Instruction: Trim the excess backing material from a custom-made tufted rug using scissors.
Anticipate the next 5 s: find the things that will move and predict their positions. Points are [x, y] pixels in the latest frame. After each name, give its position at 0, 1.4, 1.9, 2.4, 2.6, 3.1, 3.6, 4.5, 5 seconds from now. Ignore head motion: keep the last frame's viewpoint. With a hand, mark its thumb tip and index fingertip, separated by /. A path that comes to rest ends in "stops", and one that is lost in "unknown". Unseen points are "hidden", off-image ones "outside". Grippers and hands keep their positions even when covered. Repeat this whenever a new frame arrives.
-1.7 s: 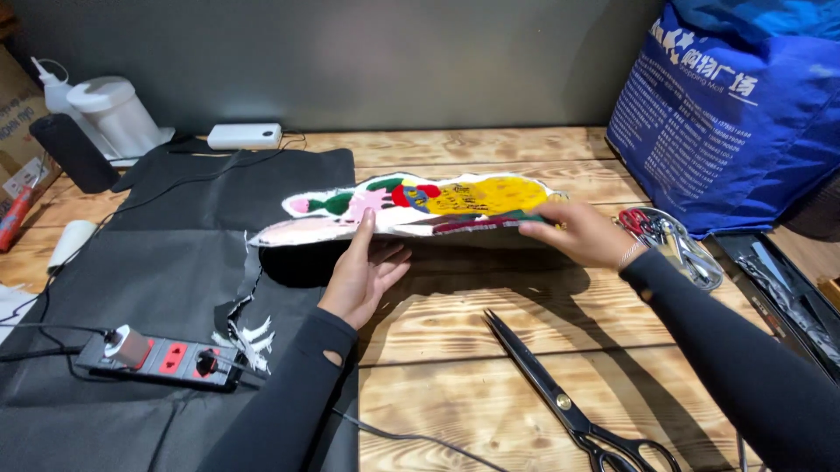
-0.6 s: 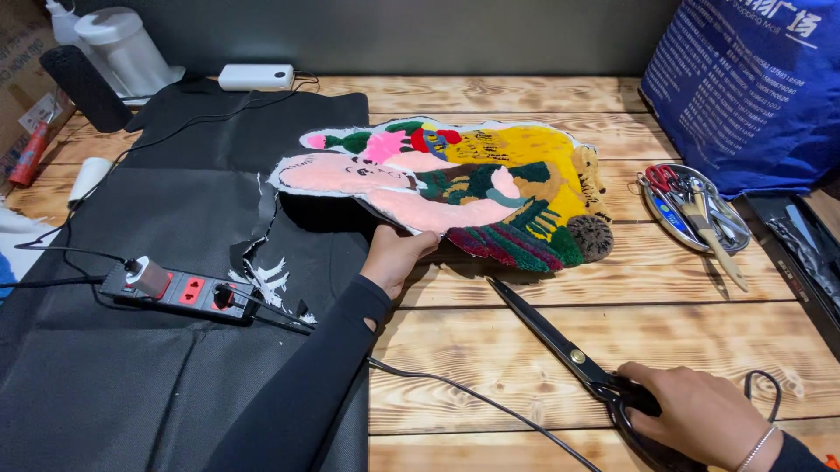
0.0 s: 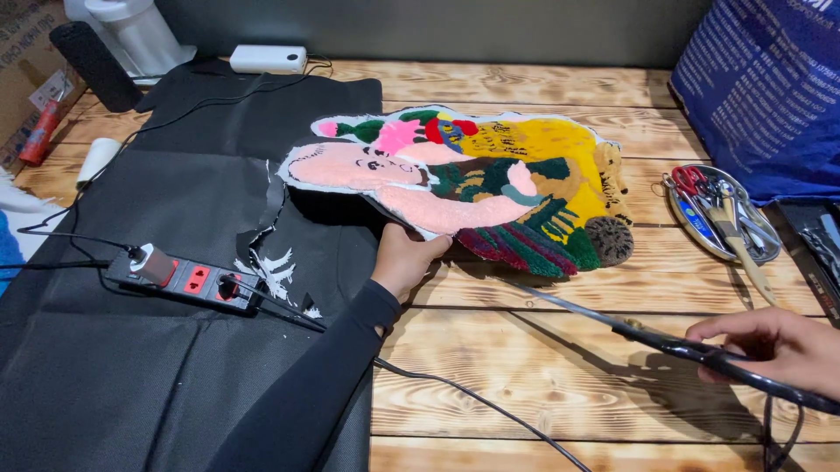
colorful tufted rug: [459, 184] [452, 184] [455, 180] [454, 178] [453, 178] [454, 176] [441, 181] [493, 185] [499, 187]
large black scissors: [663, 342] [609, 251] [612, 232] [611, 219] [613, 223] [629, 249] [677, 302] [626, 348] [622, 334]
left hand: [449, 238]/[444, 233] [441, 239]/[441, 238] [441, 239]/[441, 240] [441, 240]/[439, 240] [429, 227]/[433, 238] [400, 192]/[404, 189] [404, 196]/[407, 185] [581, 244]/[569, 238] [587, 250]/[580, 245]
right hand: [714, 370]/[692, 344] [656, 275]/[653, 278] [646, 250]/[644, 252] [648, 237]/[645, 230] [662, 240]/[654, 234] [681, 286]/[669, 299] [725, 350]/[710, 372] [643, 400]/[607, 423] [635, 392]/[596, 409]

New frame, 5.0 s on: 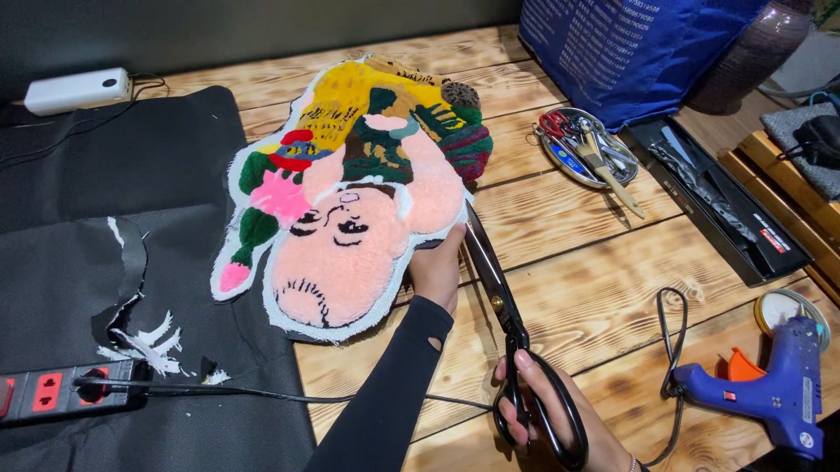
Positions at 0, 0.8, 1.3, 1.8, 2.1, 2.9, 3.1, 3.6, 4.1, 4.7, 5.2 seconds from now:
colorful tufted rug: [361, 184] [360, 181] [362, 182] [368, 181] [372, 183] stops
large black scissors: [503, 302] [496, 296] [495, 299] [497, 294] [497, 290] [496, 287] [495, 285] [490, 288] [488, 293] [490, 280] [490, 278]
left hand: [460, 226]/[455, 221] [459, 227]/[460, 244] [460, 228]/[463, 236] [461, 218]/[464, 229] [435, 215]/[442, 214] [435, 221]/[441, 222] stops
right hand: [522, 355]/[497, 380] [506, 342]/[486, 368] [501, 349]/[486, 371] [514, 340]/[487, 364] [510, 335]/[482, 361] [507, 331]/[476, 356] [506, 330]/[476, 356] [494, 331]/[467, 363] [497, 337]/[467, 367] [497, 319]/[467, 351] [491, 320]/[469, 350]

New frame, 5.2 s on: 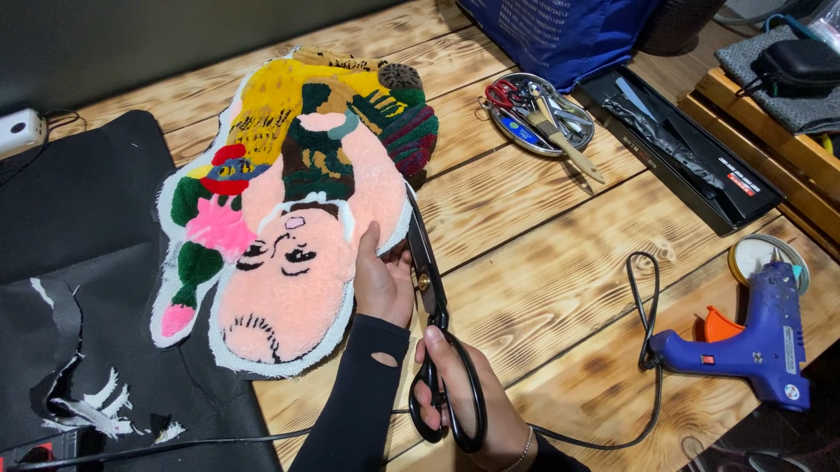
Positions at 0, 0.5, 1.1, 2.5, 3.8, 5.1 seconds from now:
colorful tufted rug: [301, 198] [297, 196] [296, 195] [295, 195] [294, 194] [215, 138]
large black scissors: [428, 282] [432, 282] [425, 280] [430, 277] [425, 279] [439, 263]
left hand: [373, 226]/[384, 223] [368, 223]/[377, 223] [360, 226]/[369, 226] [359, 227]/[368, 225] [356, 229]/[366, 226] [215, 166]/[239, 164]
right hand: [433, 327]/[417, 361] [446, 324]/[424, 360] [436, 325]/[418, 359] [442, 309]/[417, 349] [425, 318]/[414, 352] [392, 244]/[406, 232]

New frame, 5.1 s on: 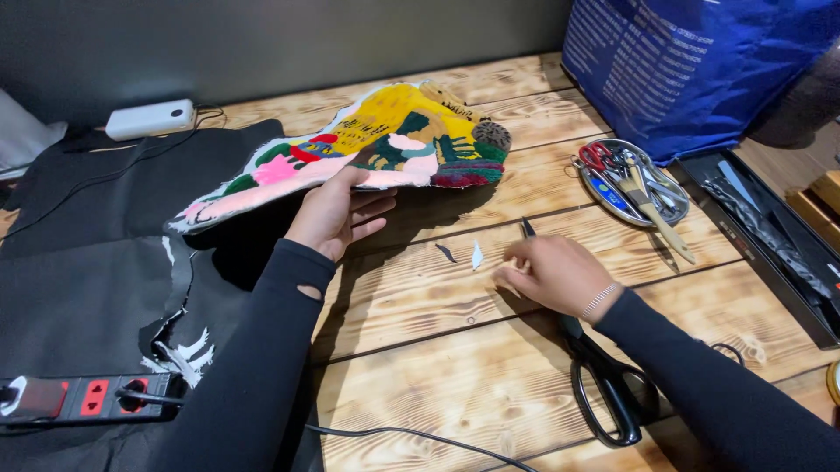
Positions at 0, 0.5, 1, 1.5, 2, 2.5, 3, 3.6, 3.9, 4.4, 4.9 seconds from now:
colorful tufted rug: [367, 151] [350, 153] [362, 156] [340, 168] [349, 166] [373, 205] [422, 256] [440, 263] [449, 253] [439, 259] [436, 261]
large black scissors: [572, 330] [572, 330] [572, 330] [572, 330] [546, 309] [605, 280] [562, 252] [508, 256] [504, 258] [491, 269] [491, 267]
small black and white backing scraps: [466, 254] [433, 249] [278, 241] hidden hidden hidden hidden hidden hidden hidden hidden
left hand: [363, 174]/[378, 175] [364, 179]/[374, 185] [368, 198]/[383, 197] [366, 209]/[374, 213] [369, 212]/[372, 225] [337, 247]/[346, 234] [313, 267]/[330, 243] [314, 208]/[328, 215] [323, 216]/[332, 212] [304, 261]/[311, 227] [312, 258]/[304, 216]
right hand: [498, 274]/[510, 265] [436, 252]/[445, 247] [293, 234]/[301, 233] [345, 181]/[351, 177] [526, 294]/[560, 288] [562, 221]/[565, 235] [513, 208]/[535, 214] [483, 239]/[497, 229] [483, 253]/[499, 241] [518, 283]/[536, 265] [550, 309]/[552, 273]

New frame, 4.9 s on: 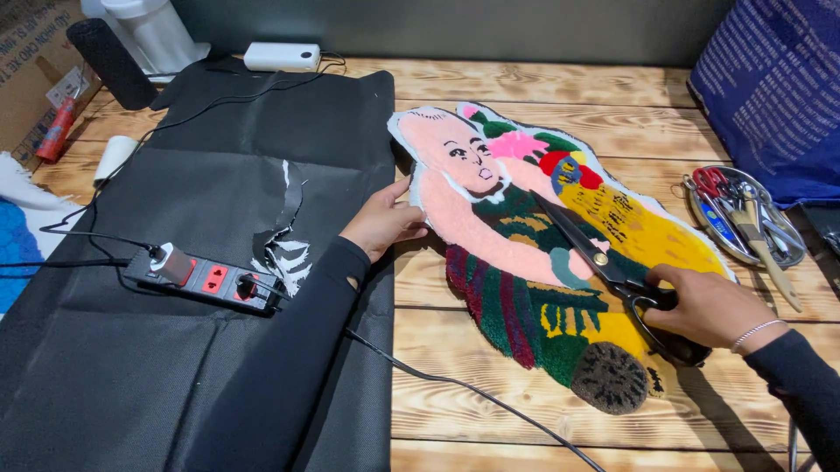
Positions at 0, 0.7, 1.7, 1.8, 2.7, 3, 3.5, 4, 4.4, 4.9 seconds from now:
colorful tufted rug: [541, 243] [555, 241] stops
large black scissors: [601, 260] [582, 298] [533, 326] [532, 328] [531, 334] [530, 333] [532, 334] [533, 334] [524, 332] [520, 328]
left hand: [426, 212]/[422, 173] [443, 209]/[430, 166] [453, 201]/[435, 166] [455, 203]/[436, 166] [457, 205]/[437, 169] [456, 205]/[436, 171] [456, 204]/[438, 170] [455, 207]/[439, 170] [456, 207]/[441, 167] [457, 207]/[441, 163]
right hand: [645, 316]/[652, 283] [638, 359]/[625, 365] [565, 405]/[558, 399] [563, 405]/[558, 400] [553, 405]/[557, 402] [553, 408]/[557, 400] [553, 410]/[558, 401] [558, 412]/[558, 406] [541, 405]/[548, 404] [534, 402]/[542, 397]

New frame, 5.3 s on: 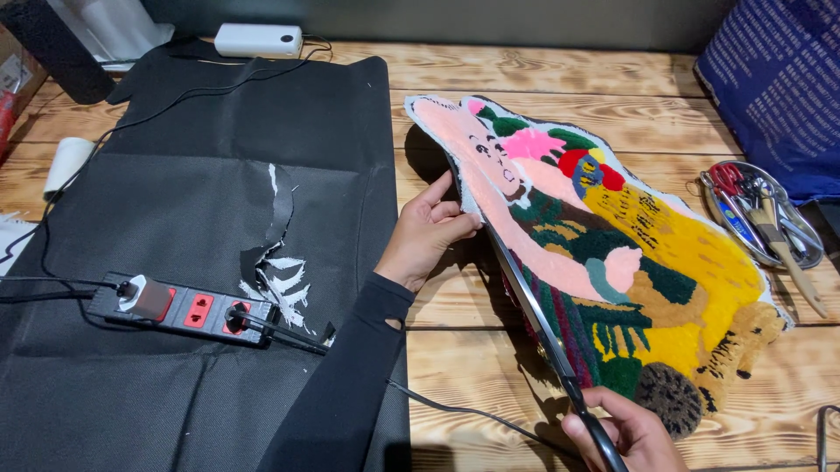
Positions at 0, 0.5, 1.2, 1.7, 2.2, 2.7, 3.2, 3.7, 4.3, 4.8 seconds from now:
left hand: [477, 219]/[458, 166] [477, 218]/[456, 167] [474, 219]/[452, 170] [475, 219]/[456, 167] [467, 204]/[450, 173] [466, 206]/[452, 170] [469, 207]/[456, 172] stops
right hand: [565, 417]/[572, 412] [567, 416]/[574, 410] [573, 419]/[578, 419] [565, 413]/[566, 411] [565, 408]/[568, 408] [565, 408]/[567, 401] [567, 403]/[576, 401] [576, 406]/[584, 401] stops

